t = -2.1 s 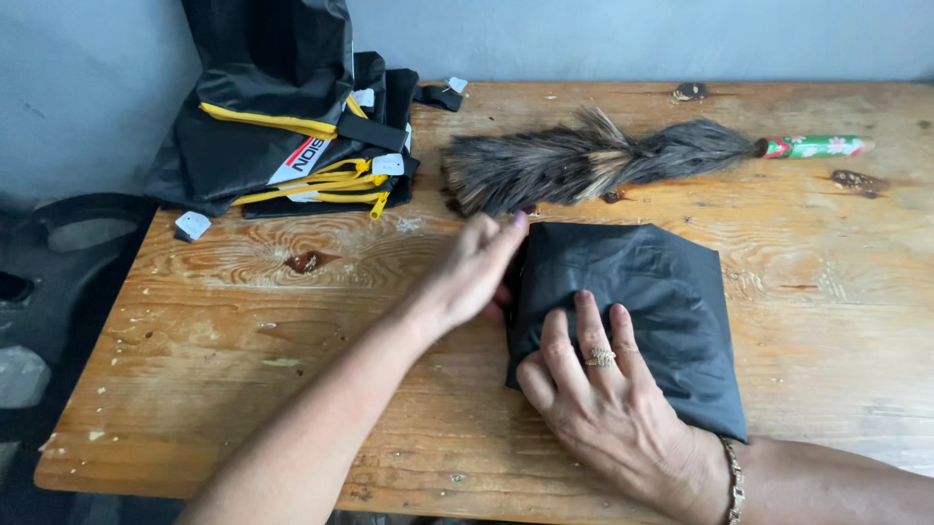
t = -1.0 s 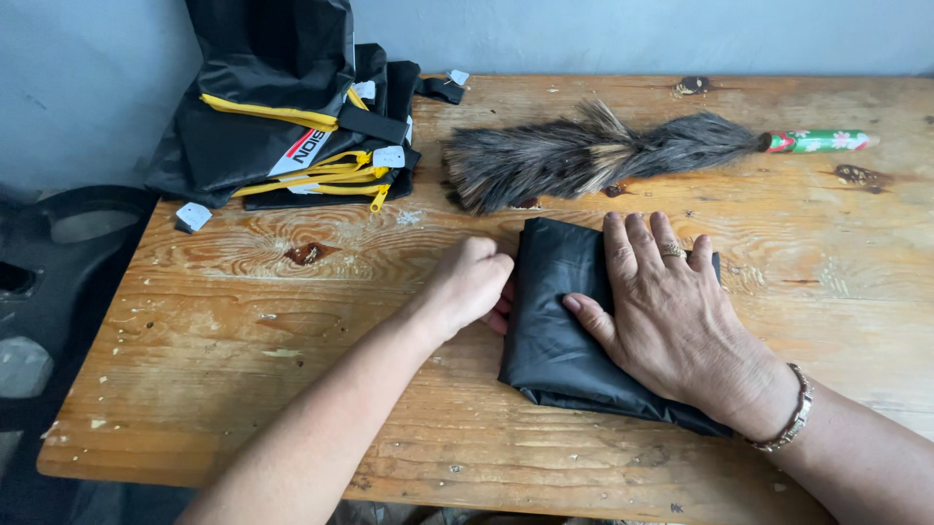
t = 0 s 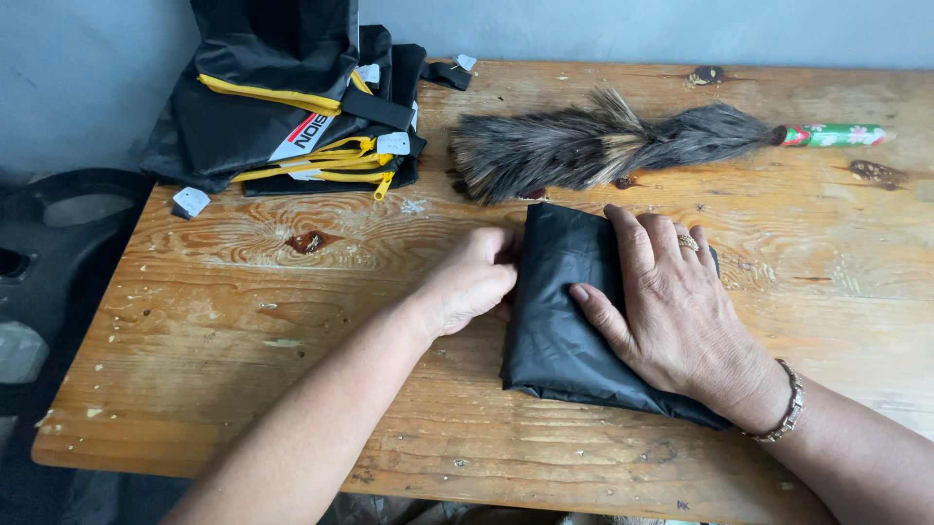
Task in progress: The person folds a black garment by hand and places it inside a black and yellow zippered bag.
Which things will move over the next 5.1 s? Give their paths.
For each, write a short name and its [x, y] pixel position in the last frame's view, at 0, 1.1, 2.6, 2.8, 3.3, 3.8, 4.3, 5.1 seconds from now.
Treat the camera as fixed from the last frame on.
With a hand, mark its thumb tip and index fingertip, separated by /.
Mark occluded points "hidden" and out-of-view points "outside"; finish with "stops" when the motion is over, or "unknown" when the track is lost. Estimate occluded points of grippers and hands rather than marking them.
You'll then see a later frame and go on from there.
black garment with yellow stripe: [613, 311] [606, 304] [580, 286] [580, 282] [579, 277] [577, 273] [568, 274] [572, 280]
left hand: [515, 278]/[550, 261] [522, 257]/[526, 244] [517, 299]/[517, 286] [517, 287]/[526, 251] [529, 278]/[541, 253] [545, 250]/[556, 225] [524, 255]/[483, 209] [511, 247]/[522, 235]
right hand: [573, 292]/[610, 212] [585, 295]/[609, 201] [583, 326]/[580, 222] [588, 316]/[591, 211] [600, 309]/[604, 204] [599, 315]/[604, 209] [597, 320]/[601, 210] [577, 358]/[567, 242]

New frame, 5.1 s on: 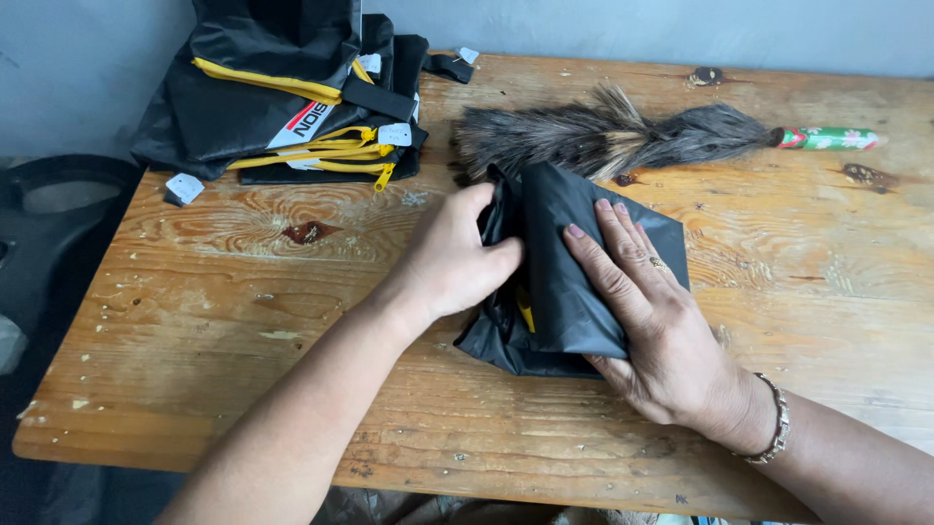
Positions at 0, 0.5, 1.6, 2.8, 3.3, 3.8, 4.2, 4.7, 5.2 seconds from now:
black garment with yellow stripe: [576, 274] [578, 272] [582, 270] [574, 270] [567, 269] [600, 275] [592, 288] [574, 297] [534, 294]
left hand: [515, 241]/[526, 229] [516, 277]/[504, 228] [528, 245]/[526, 189] [531, 177]/[518, 198] [525, 226]/[540, 233] [540, 232]/[563, 223] [556, 195]/[538, 199] [564, 228]/[513, 212] [519, 235]/[508, 176]
right hand: [583, 352]/[573, 236] [593, 341]/[592, 230] [591, 324]/[593, 216] [602, 319]/[606, 211] [602, 325]/[606, 214] [542, 354]/[561, 245] [557, 373]/[576, 228] [548, 327]/[562, 215] [587, 324]/[604, 180]

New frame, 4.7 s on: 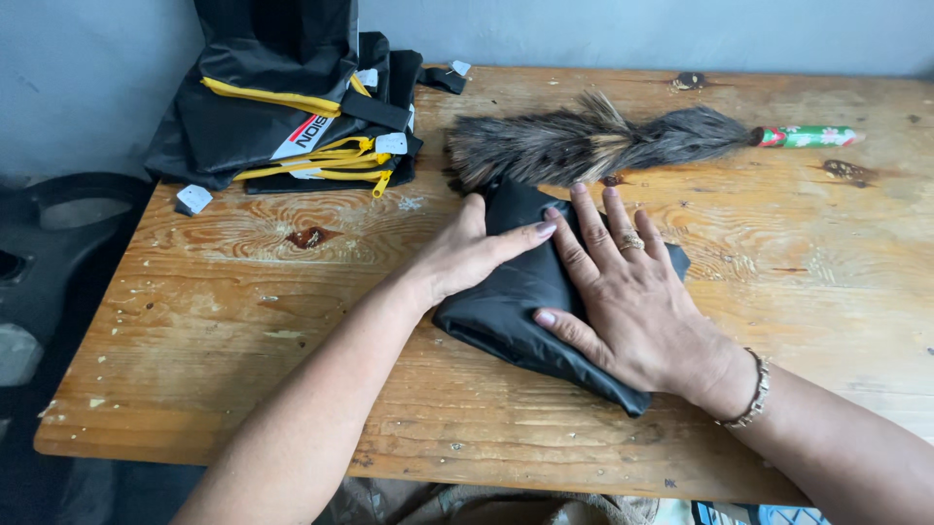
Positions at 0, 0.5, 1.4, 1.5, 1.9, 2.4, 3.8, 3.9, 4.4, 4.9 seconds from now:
black garment with yellow stripe: [562, 292] [524, 290] [562, 234] [563, 230] [561, 232] [565, 238] [567, 248] stops
left hand: [549, 226]/[504, 214] [508, 234]/[498, 180] [524, 167]/[459, 163] [565, 181]/[478, 176] [563, 207]/[508, 192] [537, 244]/[486, 246] [618, 278]/[570, 180] [612, 284]/[593, 190] [589, 322]/[576, 191] [602, 331]/[551, 185]
right hand: [537, 320]/[547, 213] [574, 317]/[588, 180] [576, 225]/[593, 190] [572, 222]/[594, 185] [586, 209]/[607, 198] [581, 195]/[601, 202] [596, 215]/[587, 193] [597, 216]/[581, 195] [544, 303]/[553, 209] [604, 211]/[642, 147]

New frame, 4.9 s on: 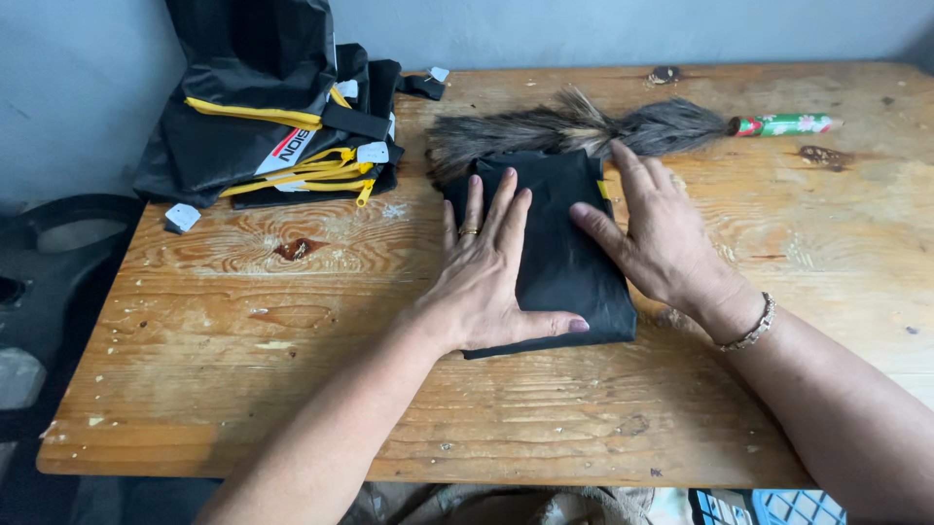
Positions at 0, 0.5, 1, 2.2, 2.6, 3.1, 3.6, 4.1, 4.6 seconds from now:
black garment with yellow stripe: [540, 251] [508, 277] [480, 290] [549, 271] [543, 272] [519, 307] [528, 289] [486, 312] [539, 304]
left hand: [581, 328]/[525, 188] [514, 245]/[441, 166] [467, 257]/[460, 171] [505, 249]/[512, 204] [487, 233]/[499, 186] [404, 187]/[463, 182] [386, 163]/[403, 222] [362, 272]/[386, 239] [461, 252]/[477, 253]
right hand: [578, 210]/[613, 146] [551, 268]/[577, 223] [586, 214]/[572, 209] [625, 211]/[614, 199] [620, 193]/[622, 202] [544, 293]/[544, 203] [622, 272]/[632, 245] [615, 376]/[587, 249] [647, 324]/[602, 259]

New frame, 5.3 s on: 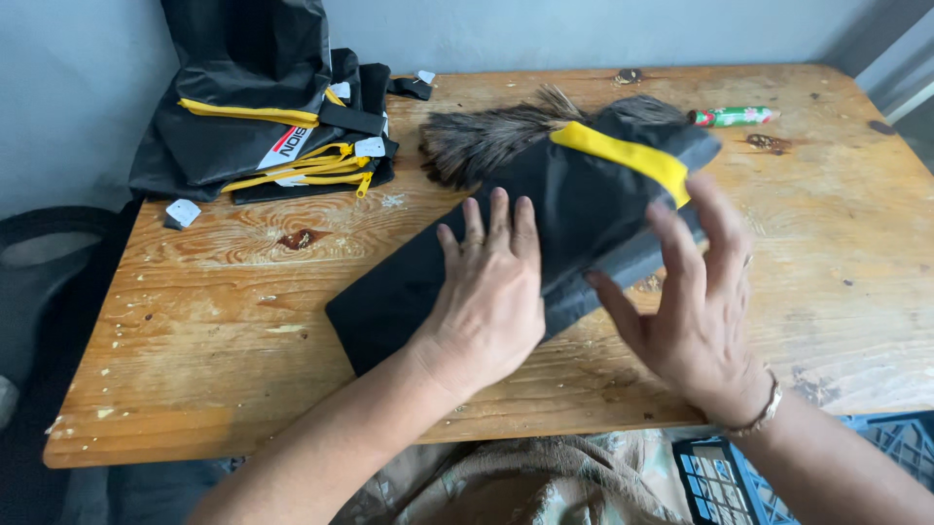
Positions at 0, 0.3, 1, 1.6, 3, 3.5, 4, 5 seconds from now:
black garment with yellow stripe: [533, 241] [504, 250] [545, 255] [567, 203] [558, 233] [569, 258] [569, 262] [585, 235]
left hand: [522, 271]/[521, 202] [492, 298]/[502, 208] [470, 293]/[503, 240] [398, 246]/[412, 163] [349, 303]/[388, 231] [387, 370]/[390, 313] [433, 316]/[404, 236] [544, 253]/[532, 183]
right hand: [595, 270]/[657, 206] [583, 322]/[558, 273] [644, 313]/[647, 310] [643, 263]/[665, 272] [636, 203]/[630, 181] [625, 203]/[635, 179] [595, 276]/[575, 303] [593, 245]/[547, 262]

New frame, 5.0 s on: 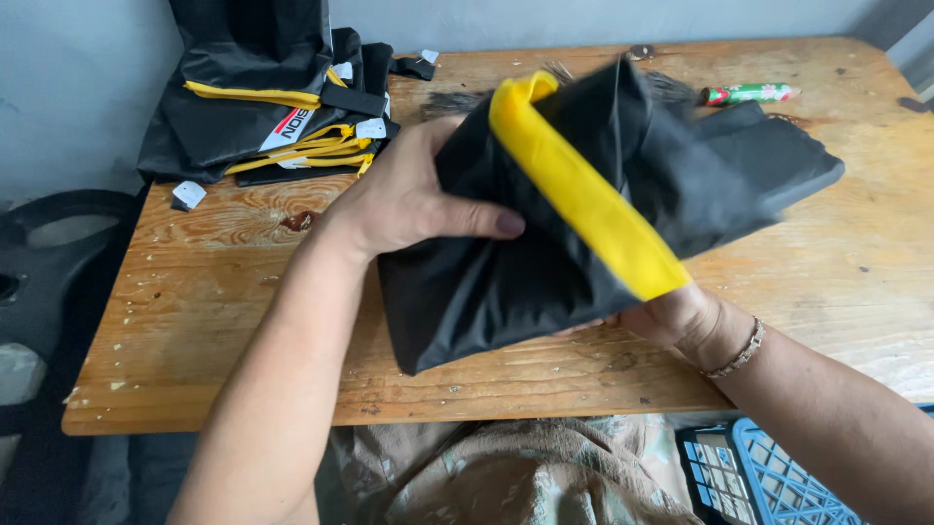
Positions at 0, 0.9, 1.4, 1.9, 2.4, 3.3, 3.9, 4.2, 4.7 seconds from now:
black garment with yellow stripe: [584, 219] [578, 235] [574, 238] [565, 232] [565, 231] [569, 215] [578, 218] [580, 220] [580, 231]
left hand: [535, 237]/[526, 165] [530, 236]/[514, 208] [565, 242]/[496, 206] [546, 219]/[476, 200] [490, 193]/[481, 223] [453, 301]/[487, 238] [420, 317]/[466, 256] [415, 323]/[466, 265] [521, 226]/[497, 194]
right hand: [594, 230]/[548, 247] [418, 409]/[455, 325] [392, 428]/[430, 351] [422, 462]/[446, 377] [582, 256]/[519, 232] [572, 256]/[542, 228] [590, 241]/[556, 207] [580, 225]/[554, 205] [571, 257]/[538, 222]

